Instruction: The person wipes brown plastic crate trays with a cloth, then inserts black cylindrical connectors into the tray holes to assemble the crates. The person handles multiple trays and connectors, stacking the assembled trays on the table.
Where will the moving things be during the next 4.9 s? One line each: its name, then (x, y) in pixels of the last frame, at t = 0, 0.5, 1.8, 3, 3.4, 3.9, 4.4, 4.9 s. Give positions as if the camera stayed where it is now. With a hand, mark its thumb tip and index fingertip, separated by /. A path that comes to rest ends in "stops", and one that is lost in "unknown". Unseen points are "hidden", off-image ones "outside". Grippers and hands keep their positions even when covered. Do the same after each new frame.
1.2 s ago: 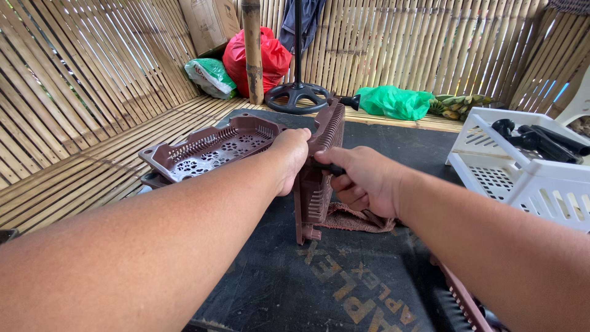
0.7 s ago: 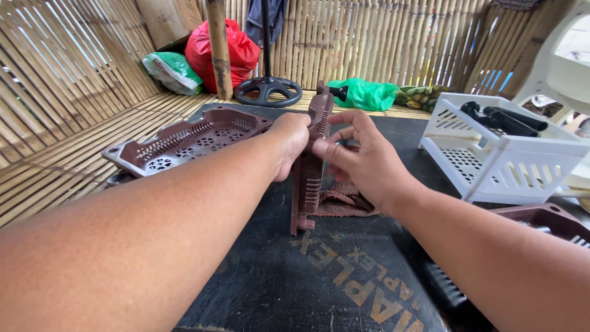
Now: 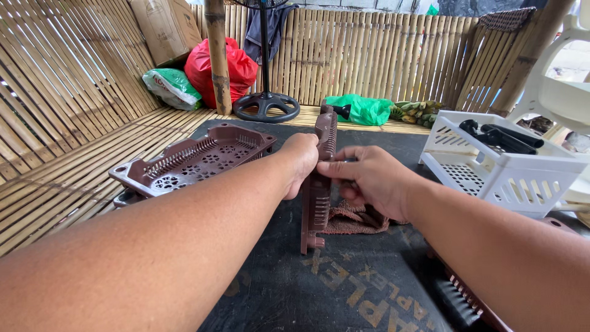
left hand: (315, 137)/(329, 155) (316, 137)/(332, 153) (311, 133)/(319, 150) (321, 134)/(334, 153) (317, 134)/(327, 151) (312, 134)/(320, 151) (310, 133)/(313, 150) (311, 132)/(314, 150)
right hand: (325, 168)/(329, 172) (329, 156)/(336, 162) (341, 147)/(335, 169) (332, 174)/(339, 169) (330, 184)/(335, 146) (340, 144)/(336, 172) (341, 144)/(335, 174) (329, 171)/(333, 163)

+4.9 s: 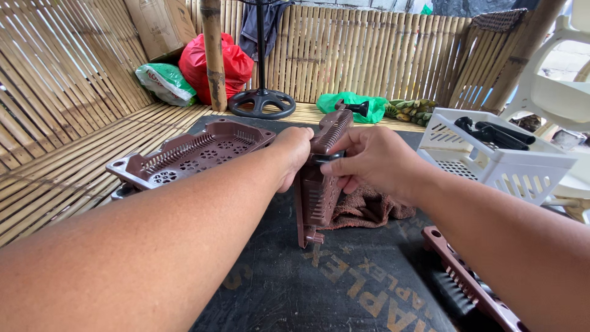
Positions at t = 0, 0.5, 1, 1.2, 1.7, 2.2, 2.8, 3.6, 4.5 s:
brown perforated plastic tray: (321, 177) (321, 177) (325, 177) (324, 176) (319, 179) (318, 183) (324, 161) (344, 223) (344, 223)
short black flared connector: (327, 159) (332, 162) (335, 165) (335, 162) (328, 165) (320, 160) (301, 136) hidden hidden
black cylindrical connector: (465, 124) (465, 124) (465, 124) (465, 124) (465, 124) (465, 124) (465, 124) (465, 124) (473, 116)
left hand: (309, 129)/(312, 147) (313, 130)/(316, 146) (316, 132)/(317, 148) (316, 129)/(317, 145) (333, 137)/(310, 154) (335, 167)/(293, 154) (305, 136)/(303, 147) (398, 170)/(389, 170) (462, 128)/(445, 120)
right hand: (328, 166)/(332, 159) (335, 180)/(343, 159) (342, 142)/(342, 161) (335, 180)/(337, 157) (334, 144)/(330, 165) (331, 141)/(322, 178) (357, 158)/(342, 180) (495, 195)/(486, 195) (550, 142)/(534, 147)

